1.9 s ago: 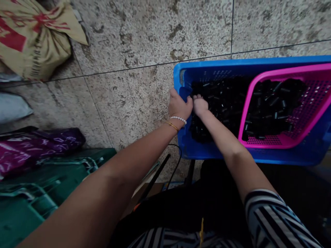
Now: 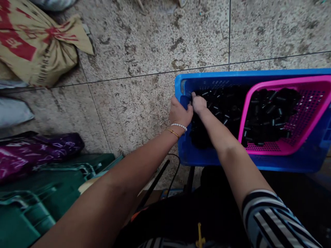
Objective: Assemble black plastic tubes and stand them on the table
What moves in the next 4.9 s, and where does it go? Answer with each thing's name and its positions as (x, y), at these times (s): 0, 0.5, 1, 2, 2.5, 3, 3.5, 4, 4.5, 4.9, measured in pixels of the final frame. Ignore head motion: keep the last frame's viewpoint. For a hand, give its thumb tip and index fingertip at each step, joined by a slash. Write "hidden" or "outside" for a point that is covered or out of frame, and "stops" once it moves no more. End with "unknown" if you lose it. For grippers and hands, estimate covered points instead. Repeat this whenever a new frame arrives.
right hand: (190, 102)/(192, 96) (222, 108)/(226, 95) (210, 111)/(209, 104) (201, 101)/(203, 98) (198, 103)/(201, 101) (191, 100)/(192, 92) (191, 111)/(192, 100) (214, 95)/(216, 89) (205, 121)/(203, 117) (205, 107)/(208, 103)

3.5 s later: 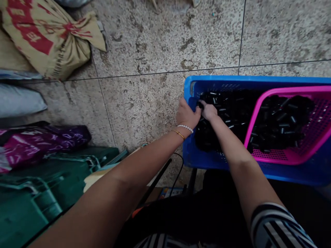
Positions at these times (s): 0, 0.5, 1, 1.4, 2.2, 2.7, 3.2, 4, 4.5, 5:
right hand: (198, 113)/(199, 101) (222, 97)/(225, 91) (211, 123)/(209, 119) (212, 109)/(215, 105) unknown

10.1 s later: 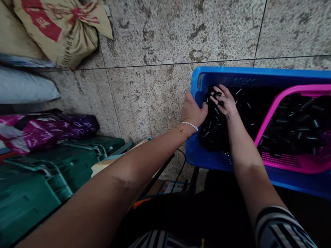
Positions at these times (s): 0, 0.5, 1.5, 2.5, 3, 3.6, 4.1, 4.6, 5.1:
handful of black plastic tubes: (219, 99) hidden hidden (282, 133) hidden hidden hidden hidden hidden
right hand: (216, 98)/(219, 89) (208, 91)/(212, 88) unknown

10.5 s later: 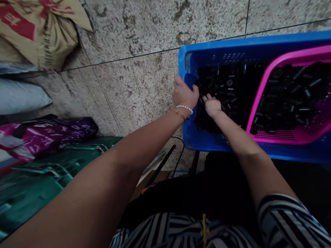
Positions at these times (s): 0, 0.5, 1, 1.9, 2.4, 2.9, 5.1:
pink plastic basket of black tubes: (291, 96) (291, 96) (291, 96) (291, 96) (291, 96) (291, 96) (231, 236)
right hand: (207, 103)/(204, 98) (218, 126)/(224, 118) (261, 117)/(270, 110) (222, 110)/(222, 108) (201, 110)/(204, 105) (219, 108)/(217, 104) outside

